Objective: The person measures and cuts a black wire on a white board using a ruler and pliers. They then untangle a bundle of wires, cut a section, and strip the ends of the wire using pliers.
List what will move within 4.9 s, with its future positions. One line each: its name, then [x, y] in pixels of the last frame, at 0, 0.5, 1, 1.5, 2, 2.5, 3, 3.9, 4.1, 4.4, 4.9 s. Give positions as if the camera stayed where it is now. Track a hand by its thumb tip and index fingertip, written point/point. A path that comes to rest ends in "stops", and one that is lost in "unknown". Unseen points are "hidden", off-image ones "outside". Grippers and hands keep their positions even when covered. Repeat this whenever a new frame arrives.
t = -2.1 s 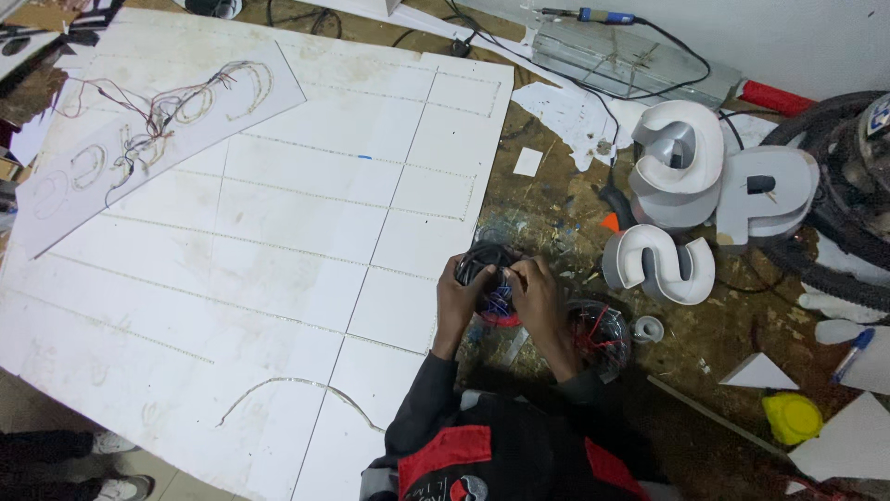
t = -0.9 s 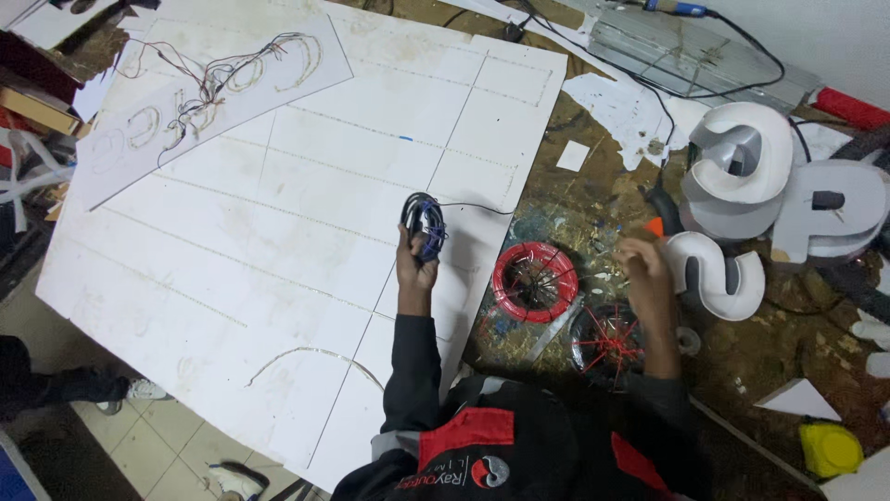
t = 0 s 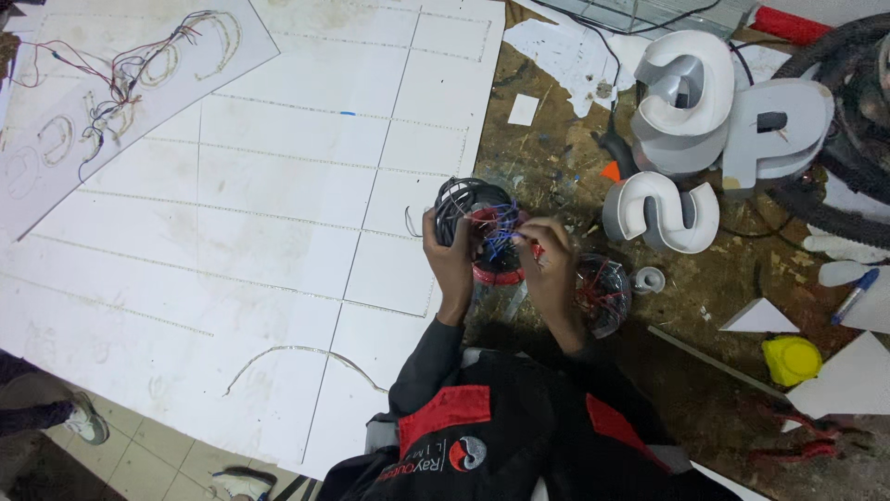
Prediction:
coiled black cable: [474, 218] [469, 230] [501, 238] [523, 224] [450, 231] [449, 231] [436, 233] [440, 240] [444, 246] [449, 240] [459, 252]
red-handled pliers: [804, 436] [804, 436] [851, 439] [786, 358] [517, 295] [505, 274] [496, 264] [487, 266] [488, 269] [484, 272] [490, 289]
left hand: [465, 222]/[452, 218] [466, 226]/[463, 222] [482, 234]/[491, 242] [503, 214]/[501, 220] [430, 232]/[437, 238] [434, 235]/[456, 250] [432, 240]/[431, 237] [444, 244]/[443, 232] [479, 264]/[447, 225] [482, 268]/[461, 235] [480, 265]/[470, 237]
right hand: [520, 239]/[517, 238] [563, 242]/[557, 228] [811, 407]/[877, 476] [723, 345]/[718, 361] [529, 361]/[495, 310] [504, 329]/[489, 289] [489, 304]/[483, 276] [492, 312]/[482, 296] [481, 306]/[479, 304] stops

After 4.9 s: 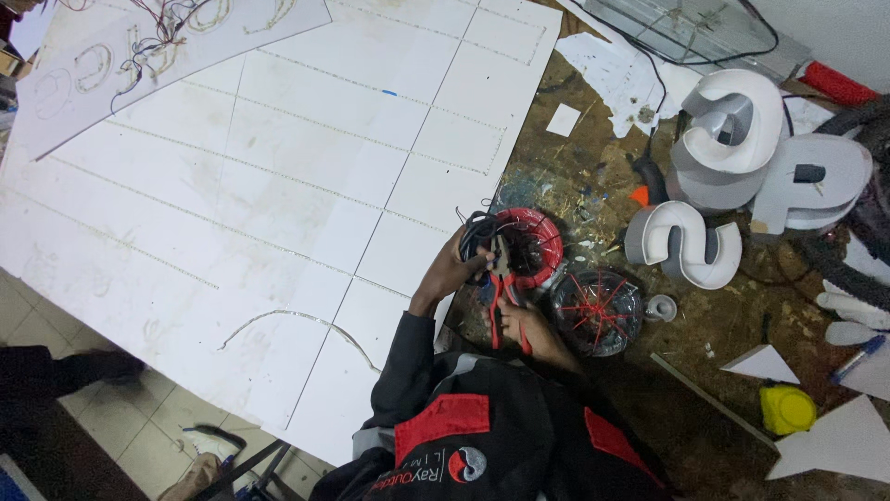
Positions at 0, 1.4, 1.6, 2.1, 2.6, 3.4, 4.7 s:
coiled black cable: [480, 242] [481, 230] [358, 193] [485, 203] [471, 202] [472, 215] [477, 238]
red-handled pliers: [502, 285] [509, 282] [603, 285] [599, 223] stops
left hand: [499, 259]/[493, 229] [470, 231]/[476, 236] [341, 189]/[346, 197] [472, 198]/[483, 187] [464, 203]/[463, 194] [463, 217]/[462, 212] [461, 224]/[459, 219]
right hand: [490, 299]/[487, 293] [490, 316]/[498, 328] [579, 314]/[576, 303] [522, 236]/[514, 219] [511, 244]/[499, 247] [497, 245]/[494, 244] [504, 275]/[519, 241]

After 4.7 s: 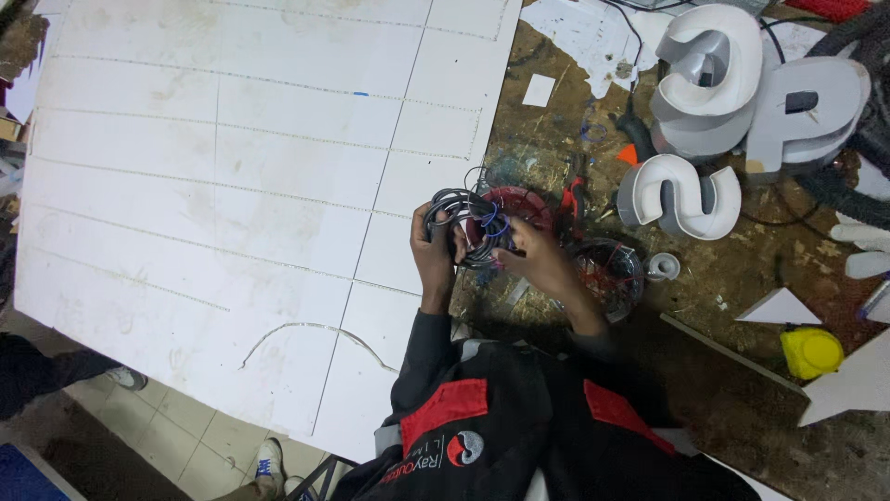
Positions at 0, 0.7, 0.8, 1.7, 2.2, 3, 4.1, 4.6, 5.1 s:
coiled black cable: [463, 227] [452, 237] [453, 232] [468, 243] [477, 239] [463, 237] [461, 230] [408, 213] [307, 198]
left hand: [443, 216]/[442, 210] [436, 220]/[446, 214] [440, 218]/[451, 210] [458, 227]/[465, 234] [454, 225]/[468, 235] [448, 221]/[452, 229] [441, 222]/[451, 234] [415, 224]/[400, 206] [305, 201]/[294, 198]
right hand: [494, 260]/[508, 223] [529, 217]/[525, 210] [508, 239]/[502, 236] [564, 196]/[556, 202] [513, 236]/[504, 221] [541, 199]/[525, 209] [501, 226]/[508, 218] [624, 193]/[612, 195] [804, 219]/[802, 198]

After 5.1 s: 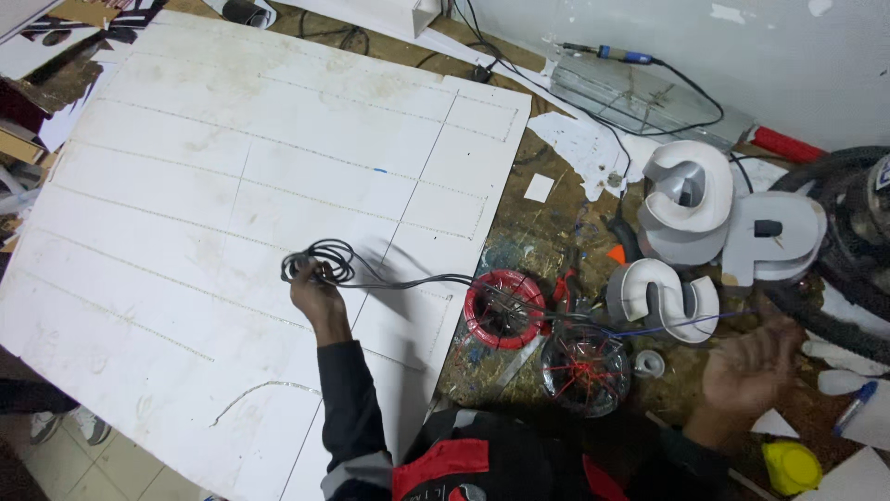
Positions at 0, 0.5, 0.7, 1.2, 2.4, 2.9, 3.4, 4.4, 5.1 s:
coiled black cable: [323, 263] [423, 150] [426, 150] [439, 162] [432, 165] [441, 161] [444, 156] [433, 164] [442, 164]
red-handled pliers: [565, 285] [565, 285] [565, 285] [565, 285] [565, 285] [565, 285] [565, 285] [503, 305] [525, 291]
left hand: [317, 263]/[307, 260] [454, 218]/[442, 199] [501, 305]/[506, 280] [346, 237]/[341, 231] [424, 291]/[422, 314] [434, 293]/[409, 285] [444, 285]/[465, 287] [449, 259]/[457, 247] [491, 281]/[494, 267]
right hand: [773, 334]/[771, 315] [572, 271]/[564, 263] [576, 287]/[557, 265] [632, 296]/[622, 305] [437, 300]/[432, 290] [484, 279]/[482, 286] [498, 282]/[501, 277] [486, 346]/[492, 310] [519, 325]/[531, 309]

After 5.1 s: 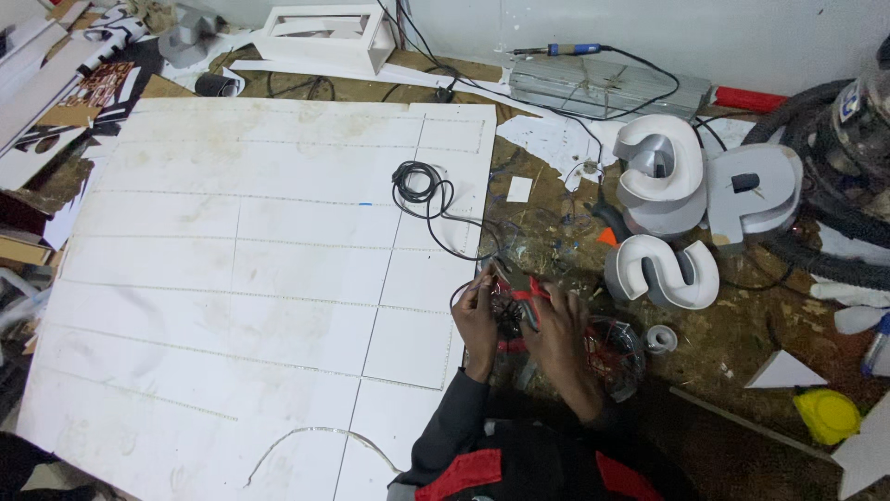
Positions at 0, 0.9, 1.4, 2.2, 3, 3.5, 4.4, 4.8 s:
red-handled pliers: [520, 288] [509, 278] [515, 232] [471, 208] [483, 251] [490, 234] [490, 200] [504, 202]
short length of cable with blue wires: hidden [446, 298] [473, 259] [467, 237] [461, 243] [477, 231] [483, 223] [476, 257]
left hand: [485, 285]/[486, 271] [482, 260]/[463, 231] [473, 203]/[486, 225] [426, 204]/[441, 214] [422, 219]/[434, 235] [435, 211]/[450, 229] [455, 208]/[459, 229] [427, 273]/[432, 300]
right hand: [523, 323]/[531, 305] [517, 297]/[526, 276] [502, 239]/[515, 245] [475, 209]/[483, 224] [480, 261]/[487, 267] [491, 241]/[494, 255] [486, 198]/[492, 217] [488, 157]/[493, 183]

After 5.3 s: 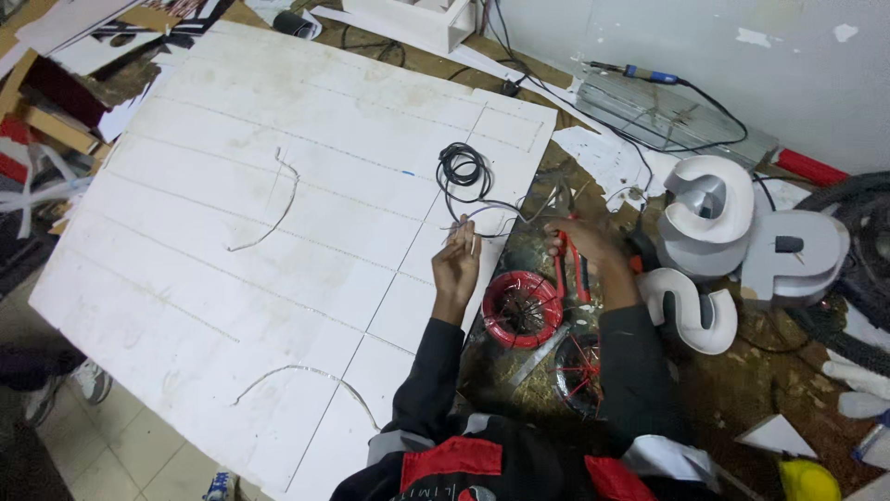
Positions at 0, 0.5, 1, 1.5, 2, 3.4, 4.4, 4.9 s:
red-handled pliers: [566, 244] [595, 259] [591, 277] [529, 323] stops
short length of cable with blue wires: [487, 232] [564, 241] [514, 228] [506, 234] [523, 254] [535, 142] [618, 222] [552, 239]
left hand: [466, 241]/[457, 218] [563, 256]/[577, 235] [493, 214]/[503, 211] [488, 228]/[495, 226] [482, 230]/[497, 234] [506, 10]/[531, 2] [565, 232]/[571, 230] [532, 248]/[557, 239]
right hand: [535, 225]/[549, 232] [564, 248]/[578, 258] [555, 295]/[568, 304] [544, 258]/[538, 259] [562, 245]/[562, 272] [508, 182]/[517, 214] [643, 234]/[635, 258] [584, 241]/[576, 237]

